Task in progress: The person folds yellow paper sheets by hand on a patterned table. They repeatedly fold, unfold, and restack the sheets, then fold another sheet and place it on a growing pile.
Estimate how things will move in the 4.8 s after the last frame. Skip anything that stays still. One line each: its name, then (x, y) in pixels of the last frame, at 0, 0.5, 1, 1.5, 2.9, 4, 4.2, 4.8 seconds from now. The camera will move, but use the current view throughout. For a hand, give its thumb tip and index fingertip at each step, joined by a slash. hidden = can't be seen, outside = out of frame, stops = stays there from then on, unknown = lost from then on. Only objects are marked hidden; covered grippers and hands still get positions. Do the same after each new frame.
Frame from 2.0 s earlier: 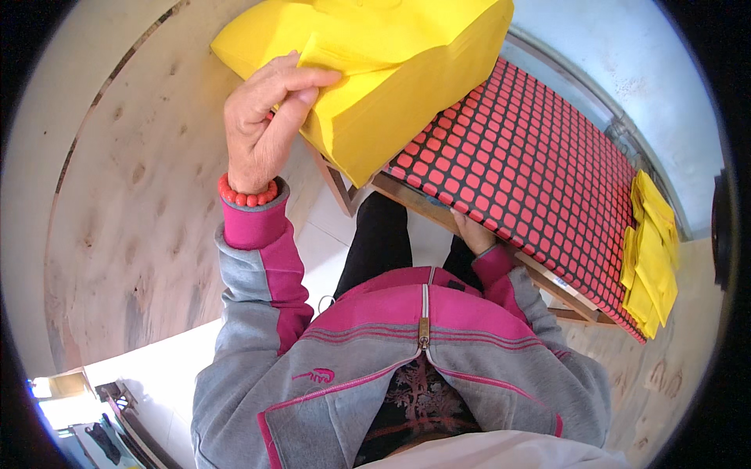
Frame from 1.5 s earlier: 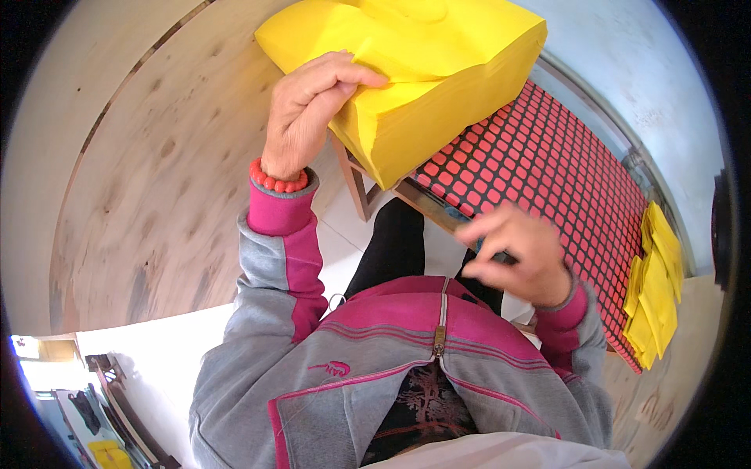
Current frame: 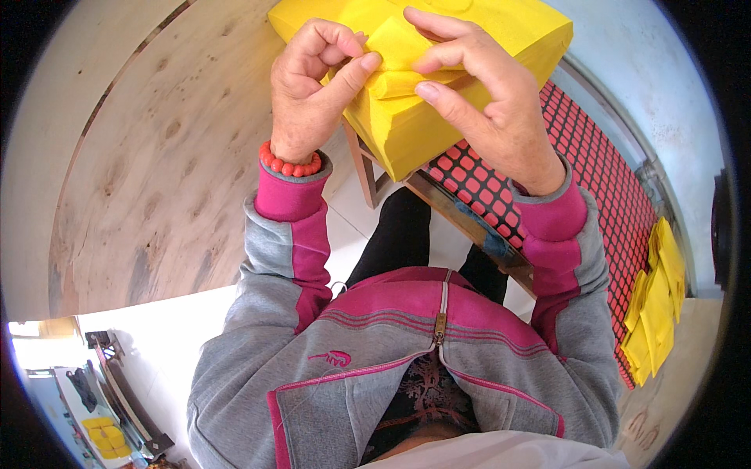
left hand: (368, 61)/(361, 50) (359, 79)/(374, 70) (362, 63)/(359, 53) (362, 77)/(371, 69) (365, 61)/(357, 51) (356, 87)/(371, 74) (358, 83)/(371, 73) (365, 66)/(362, 57)
right hand: (431, 88)/(433, 68) (425, 87)/(425, 76) (427, 88)/(429, 69) (424, 84)/(427, 75) (419, 94)/(420, 79) (420, 84)/(420, 75) (416, 84)/(421, 74) (422, 89)/(429, 66)

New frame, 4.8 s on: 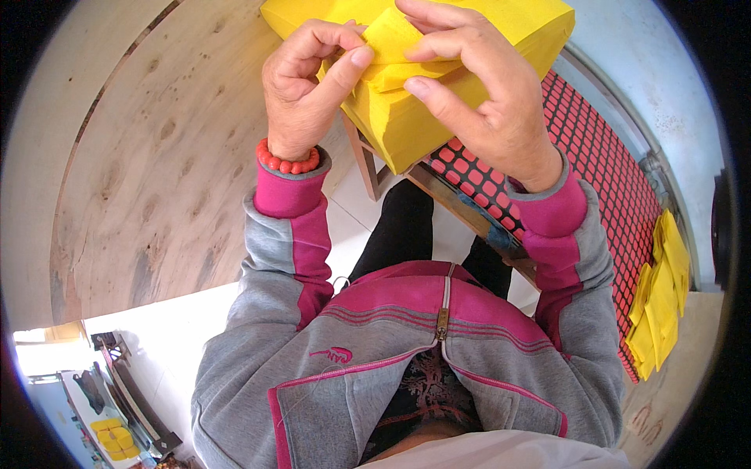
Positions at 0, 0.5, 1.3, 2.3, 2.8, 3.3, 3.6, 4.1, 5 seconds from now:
yellow bag-like sheet: (405, 21) (409, 17) (376, 95) (409, 15) (397, 13) (398, 15) (399, 14) (394, 22) (400, 19)
left hand: (360, 57)/(357, 48) (349, 62)/(368, 58) (342, 56)/(369, 51) (353, 56)/(391, 57) (350, 63)/(388, 60) (353, 69)/(385, 62) (373, 74)/(377, 61) (353, 52)/(344, 42) (363, 78)/(373, 62)
right hand: (420, 79)/(427, 56) (416, 76)/(419, 61) (477, 216)/(480, 201) (478, 121)/(482, 108) (424, 85)/(425, 65) (428, 77)/(422, 64) (420, 77)/(426, 62) (419, 82)/(427, 70) (419, 76)/(428, 66)

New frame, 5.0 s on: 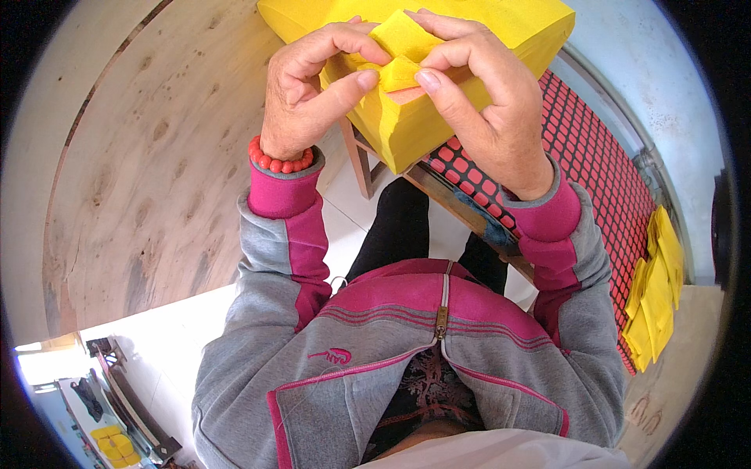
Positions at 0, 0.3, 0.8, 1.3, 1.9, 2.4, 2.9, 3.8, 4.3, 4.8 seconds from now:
yellow bag-like sheet: (408, 16) (408, 15) (409, 14) (429, 16) (478, 2) (497, 1) (519, 90) (562, 189) stops
left hand: (368, 77)/(378, 61) (366, 74)/(377, 61) (372, 75)/(377, 63) (391, 63)/(377, 29) (393, 45)/(403, 30) outside (556, 248)/(583, 237) (589, 181)/(595, 170) (565, 195)/(576, 173) (571, 176)/(583, 142)
right hand: (427, 76)/(436, 66) (426, 79)/(435, 71) (431, 73)/(428, 64) (508, 22)/(504, 15) (602, 26)/(584, 1) (550, 47)/(482, 61) (592, 71)/(568, 54) (599, 173)/(592, 164) (600, 175)/(597, 171) (598, 180)/(597, 174)

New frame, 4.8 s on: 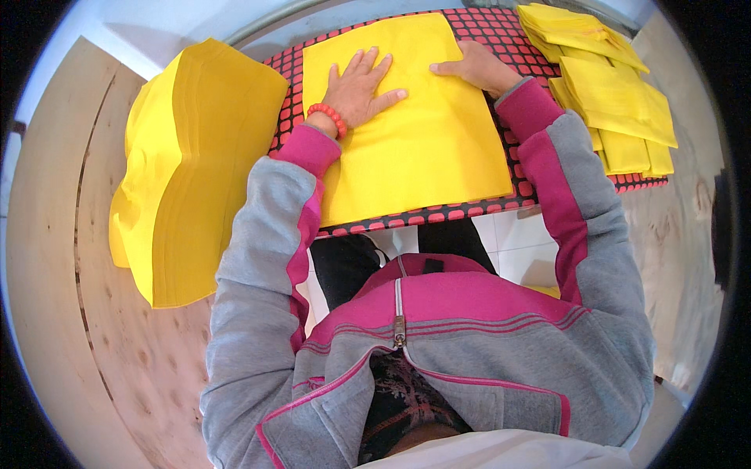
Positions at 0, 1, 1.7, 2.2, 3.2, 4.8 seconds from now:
yellow bag-like sheet: (405, 120) (409, 114) (415, 117) (417, 115) (414, 121) (431, 99)
left hand: (402, 98)/(386, 56) (409, 102)/(383, 56) (416, 99)/(403, 56) (420, 103)/(415, 66) unknown
right hand: (430, 68)/(431, 60) (414, 26)/(419, 23) (432, 36)/(423, 22) (446, 53)/(448, 49) (462, 80)/(463, 73) (466, 29)/(468, 42)

